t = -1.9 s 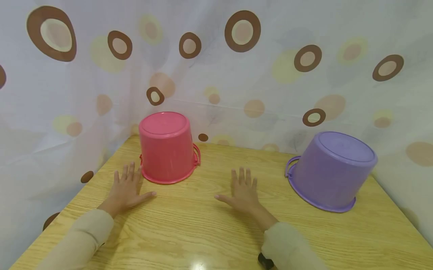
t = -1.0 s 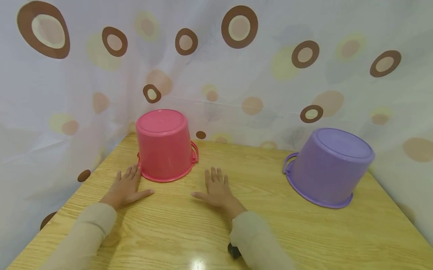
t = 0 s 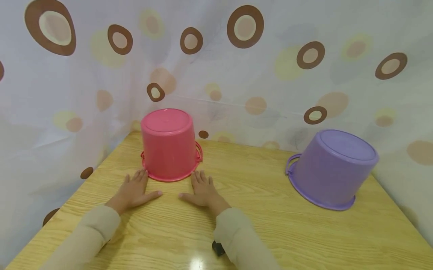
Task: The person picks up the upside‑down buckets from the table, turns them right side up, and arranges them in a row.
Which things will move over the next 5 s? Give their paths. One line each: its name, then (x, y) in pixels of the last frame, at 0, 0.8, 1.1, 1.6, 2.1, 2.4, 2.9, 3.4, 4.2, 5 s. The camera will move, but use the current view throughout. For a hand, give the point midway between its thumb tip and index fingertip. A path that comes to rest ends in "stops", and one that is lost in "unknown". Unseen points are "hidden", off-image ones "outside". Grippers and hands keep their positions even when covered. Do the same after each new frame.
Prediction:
pink plastic bucket: (169, 145) (169, 145) (171, 146) (175, 147) (179, 149) (180, 149) (183, 151) (187, 152) (193, 154) (199, 158)

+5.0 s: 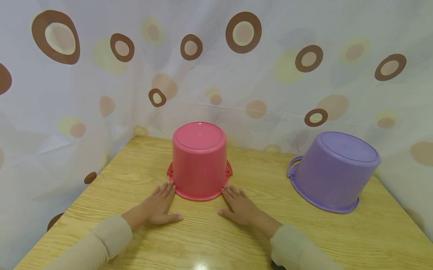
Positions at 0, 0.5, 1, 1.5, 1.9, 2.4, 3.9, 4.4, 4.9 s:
pink plastic bucket: (200, 161) (202, 164) (204, 166) (208, 168) (210, 170) stops

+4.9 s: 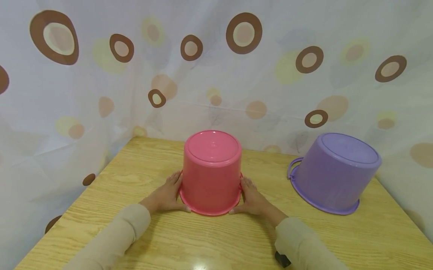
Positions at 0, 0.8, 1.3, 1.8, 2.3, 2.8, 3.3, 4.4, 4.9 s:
pink plastic bucket: (212, 173) (210, 165) (212, 161) (211, 156) (210, 145) (210, 138) (209, 140) (210, 151) (208, 153)
left hand: (194, 188) (195, 181) (193, 177) (191, 173) (187, 164) (185, 153) (180, 145) (181, 140) (180, 135)
right hand: (238, 190) (239, 183) (241, 180) (243, 176) (244, 166) (246, 160) (246, 151) (252, 144) (248, 142)

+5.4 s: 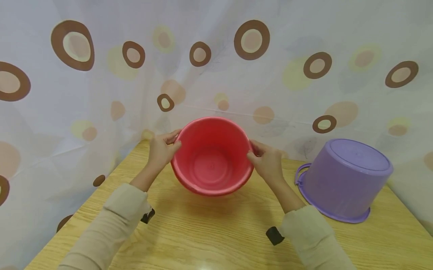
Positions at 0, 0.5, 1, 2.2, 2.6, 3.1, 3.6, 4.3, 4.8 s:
pink plastic bucket: (212, 157) (210, 160) (207, 162) (204, 165) (204, 165) (205, 164) (206, 161) stops
left hand: (187, 135) (186, 135) (184, 134) (178, 136) (179, 142) (181, 146) (184, 143) (192, 144) (213, 153)
right hand: (253, 145) (250, 147) (247, 144) (243, 144) (241, 150) (238, 152) (240, 149) (258, 154) (279, 169)

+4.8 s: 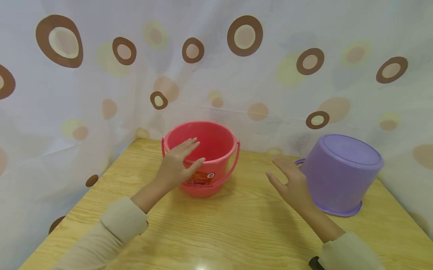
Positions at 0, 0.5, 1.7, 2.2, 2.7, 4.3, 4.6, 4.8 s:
left hand: (207, 151) (229, 162) (261, 184) (267, 189) (271, 192) (298, 199) (304, 203) (305, 206)
right hand: (273, 166) (287, 180) (323, 192) (339, 204) (348, 206) (344, 208) unknown

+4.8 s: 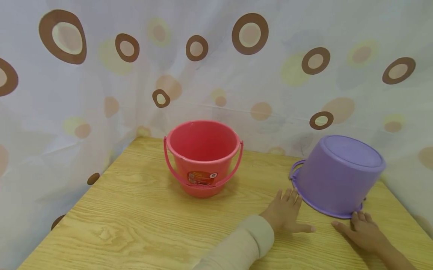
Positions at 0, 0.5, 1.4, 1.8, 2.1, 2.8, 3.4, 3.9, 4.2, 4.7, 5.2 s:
purple plastic bucket: (340, 177) (335, 177) (334, 177) (333, 177) (333, 177) (330, 178) (326, 180) (323, 180) (321, 181) (318, 181) (314, 181)
left hand: (309, 208) (309, 211) (304, 204) (307, 206) (308, 207) (305, 208) (301, 211) (298, 213) (297, 215) unknown
right hand: (344, 213) (335, 221) (343, 212) (342, 212) (342, 212) (339, 213) (336, 215) (334, 216) (332, 216) (330, 216) (327, 216)

